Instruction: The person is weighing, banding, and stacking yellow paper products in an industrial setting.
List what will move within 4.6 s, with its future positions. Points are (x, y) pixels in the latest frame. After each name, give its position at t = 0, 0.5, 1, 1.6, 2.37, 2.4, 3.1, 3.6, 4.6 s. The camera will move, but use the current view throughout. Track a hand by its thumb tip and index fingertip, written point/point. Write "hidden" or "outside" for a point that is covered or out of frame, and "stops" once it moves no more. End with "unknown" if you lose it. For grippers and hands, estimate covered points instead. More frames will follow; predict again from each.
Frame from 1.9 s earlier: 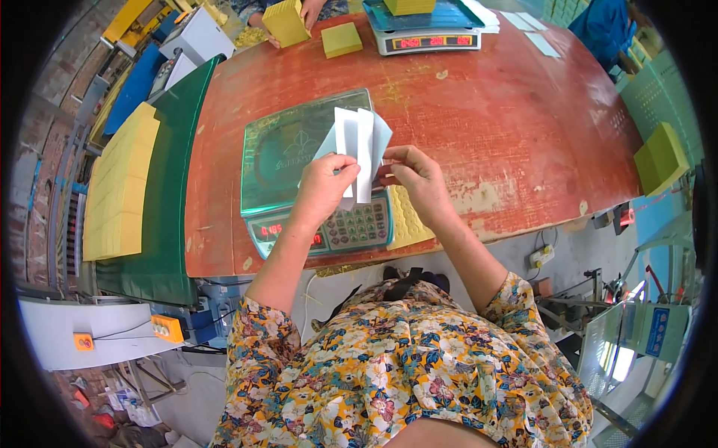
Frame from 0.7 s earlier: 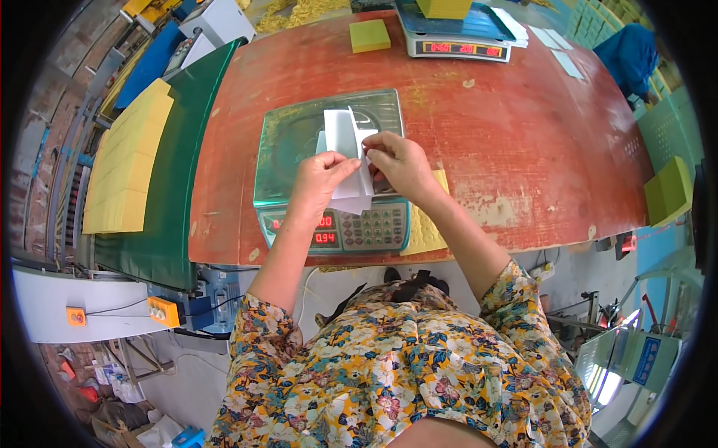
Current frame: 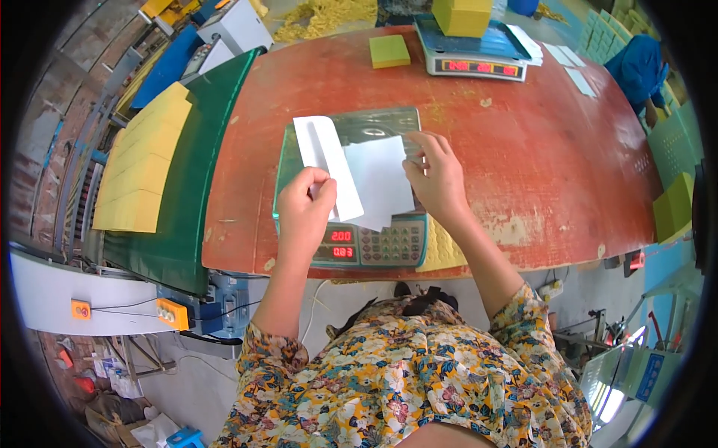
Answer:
yellow paper stack: (679, 208) (679, 208) (679, 208) (679, 208) (679, 208) (679, 208) (679, 208) (679, 208) (664, 232)
white paper sheet: (328, 166) (464, 164) (669, 195) (684, 187) (696, 182) hidden (686, 194) (686, 194) (677, 220)
white paper sheet: hidden (496, 179) (611, 244) (617, 263) (615, 248) (614, 247) (618, 246) (625, 271) (611, 296)
left hand: (333, 184)/(332, 190) (455, 199)/(452, 198) (659, 196)/(672, 188) (685, 191)/(684, 182) unknown
right hand: (407, 166)/(412, 139) (508, 208)/(504, 201) (615, 261)/(610, 258) (618, 279)/(615, 277) (618, 266)/(616, 263) (617, 265)/(615, 262) (620, 263)/(618, 259) (632, 266)/(633, 265) (616, 279)/(614, 281)

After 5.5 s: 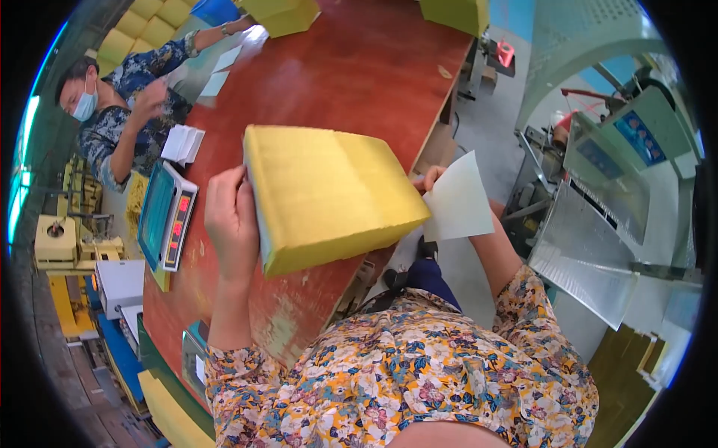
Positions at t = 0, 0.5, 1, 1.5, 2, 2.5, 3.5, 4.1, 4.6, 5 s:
yellow paper stack: (331, 196) (317, 226) (319, 227) (316, 227) (314, 227) (359, 246) (611, 273) (634, 256) (652, 262) (653, 263)
white paper sheet: (258, 218) hidden hidden hidden hidden (272, 211) hidden hidden hidden hidden
white paper sheet: (460, 202) (402, 191) (403, 197) (400, 216) (386, 190) (457, 195) hidden hidden hidden hidden
left hand: (251, 185)/(246, 168) (259, 243)/(263, 228) (241, 238)/(262, 224) (242, 242)/(262, 231) (249, 236)/(267, 232) (295, 232)/(308, 233) (547, 260)/(547, 247) (606, 242)/(608, 222) (611, 236)/(610, 222) (612, 245)/(607, 230)
right hand: (440, 178)/(428, 189) (415, 200)/(397, 197) (410, 222)/(403, 194) (404, 226)/(393, 206) (394, 216)/(386, 196) (445, 228)/(436, 212) (625, 282)/(626, 270) (636, 276)/(634, 276) (640, 259)/(654, 235) (635, 249)/(647, 223)

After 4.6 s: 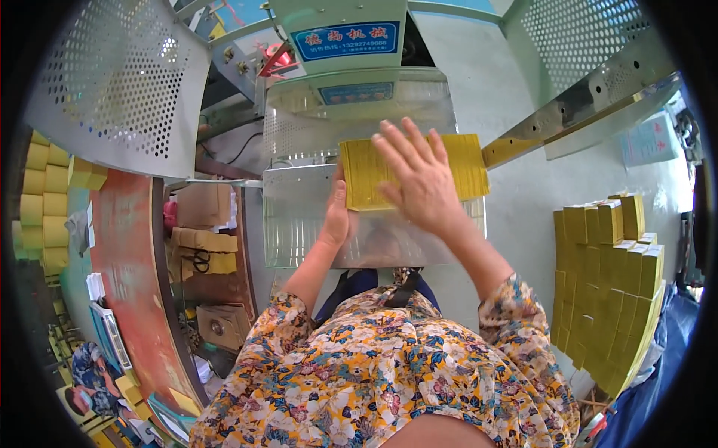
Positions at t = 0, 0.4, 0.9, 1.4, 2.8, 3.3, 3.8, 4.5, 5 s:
yellow paper stack: (413, 171) (428, 168) (426, 169) (411, 172) (387, 201) stops
left hand: (343, 181)/(352, 161) (360, 187)/(363, 169) (363, 172)/(364, 152) (348, 175)/(354, 158) (309, 187)/(332, 193) (314, 189)/(330, 195) (308, 190)/(328, 193) stops
right hand: (384, 184)/(382, 139) (366, 178)/(368, 132) (375, 175)/(379, 136) (449, 169)/(465, 127) (458, 202)/(450, 199) (460, 209)/(454, 204) (453, 209)/(447, 201) (453, 198)/(444, 191) (455, 196)/(447, 189)

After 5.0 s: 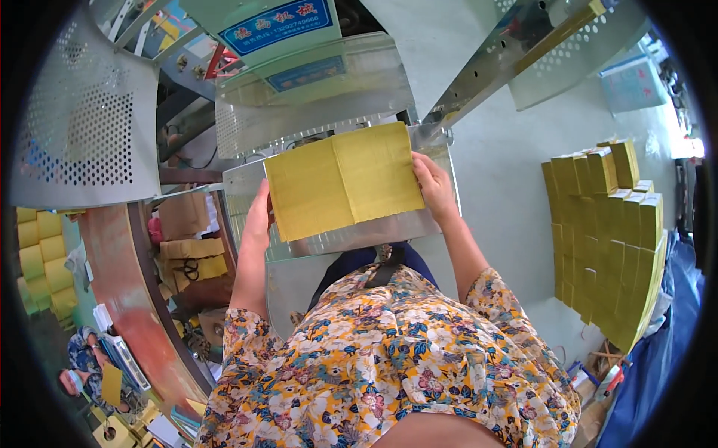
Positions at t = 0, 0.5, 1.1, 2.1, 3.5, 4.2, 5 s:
yellow paper stack: (344, 180) (340, 180) (338, 122) (348, 124) (329, 183) (341, 182) (475, 267)
left hand: (263, 181)/(286, 181) (277, 184)/(296, 171) (280, 123)/(299, 114) (295, 131)/(311, 123) (265, 201)/(268, 191) (273, 187)/(275, 182) (431, 222)/(440, 220)
right hand: (416, 163)/(407, 157) (415, 162)/(403, 147) (410, 108)/(399, 96) (412, 111)/(397, 104) (404, 165)/(399, 158) (403, 168)/(403, 161) (494, 260)/(490, 252)

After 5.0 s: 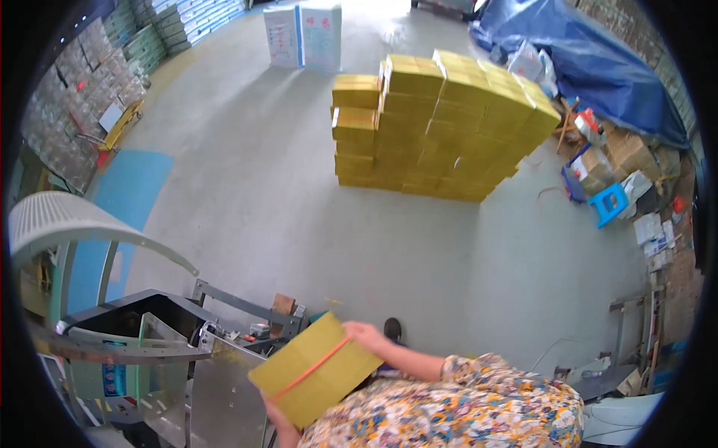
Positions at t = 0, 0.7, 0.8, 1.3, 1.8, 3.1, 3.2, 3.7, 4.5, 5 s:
yellow paper stack: (316, 370) (329, 193) (324, 169) (335, 109) (354, 97) (346, 99) (346, 99) hidden hidden hidden
left hand: (261, 385)/(272, 372) (275, 204)/(292, 206) (277, 177)/(293, 184) (305, 114)/(310, 125) (340, 109)/(335, 117) (323, 135)/(310, 141) (319, 140)/(307, 149) (226, 225)/(223, 235) (199, 412)/(205, 416) outside
right hand: (344, 328)/(339, 325) (365, 187)/(359, 193) (359, 166)/(354, 172) (366, 113)/(356, 120) (372, 109)/(381, 112) (341, 132)/(337, 136) (335, 140)/(329, 144) (239, 212)/(236, 217) (181, 399)/(186, 401) outside

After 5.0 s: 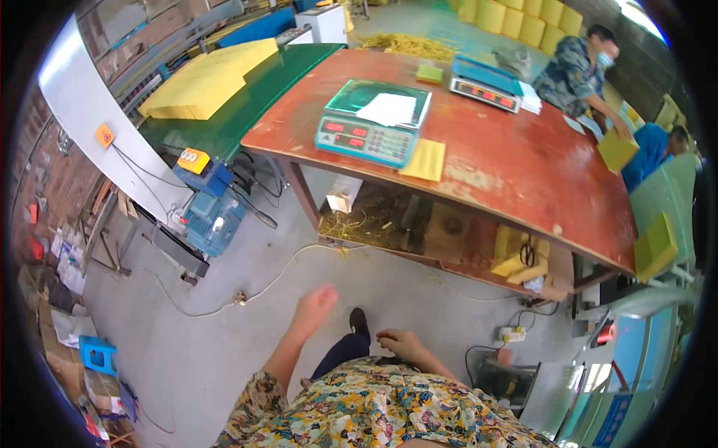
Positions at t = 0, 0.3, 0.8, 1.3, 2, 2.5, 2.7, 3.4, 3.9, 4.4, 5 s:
bunch of white paper sheets: (388, 109) (388, 109) (398, 102) (398, 81) (395, 105) (385, 98) (384, 97) (398, 104) hidden hidden hidden
white paper sheet: hidden hidden hidden hidden hidden hidden hidden (383, 106) (369, 83) (464, 115) (629, 196)
white paper sheet: hidden hidden hidden hidden hidden hidden hidden hidden (399, 101) (529, 191) (603, 249)
left hand: (334, 297)/(331, 288) (370, 171)/(371, 158) (405, 125)/(404, 119) (397, 112)/(398, 103) (384, 109)/(391, 107) (391, 89)/(390, 105) (391, 88)/(392, 103) (385, 102)/(385, 108) (364, 84)/(371, 79) (452, 102)/(461, 102) (628, 182)/(631, 182)
right hand: (380, 336)/(377, 332) (369, 259)/(365, 257) (408, 175)/(400, 172) (396, 108)/(396, 94) (400, 133)/(399, 134) (394, 111)/(390, 108) (394, 111)/(389, 108) (408, 101)/(412, 98) (413, 102)/(419, 107) (544, 197)/(541, 208) (609, 261)/(606, 262)

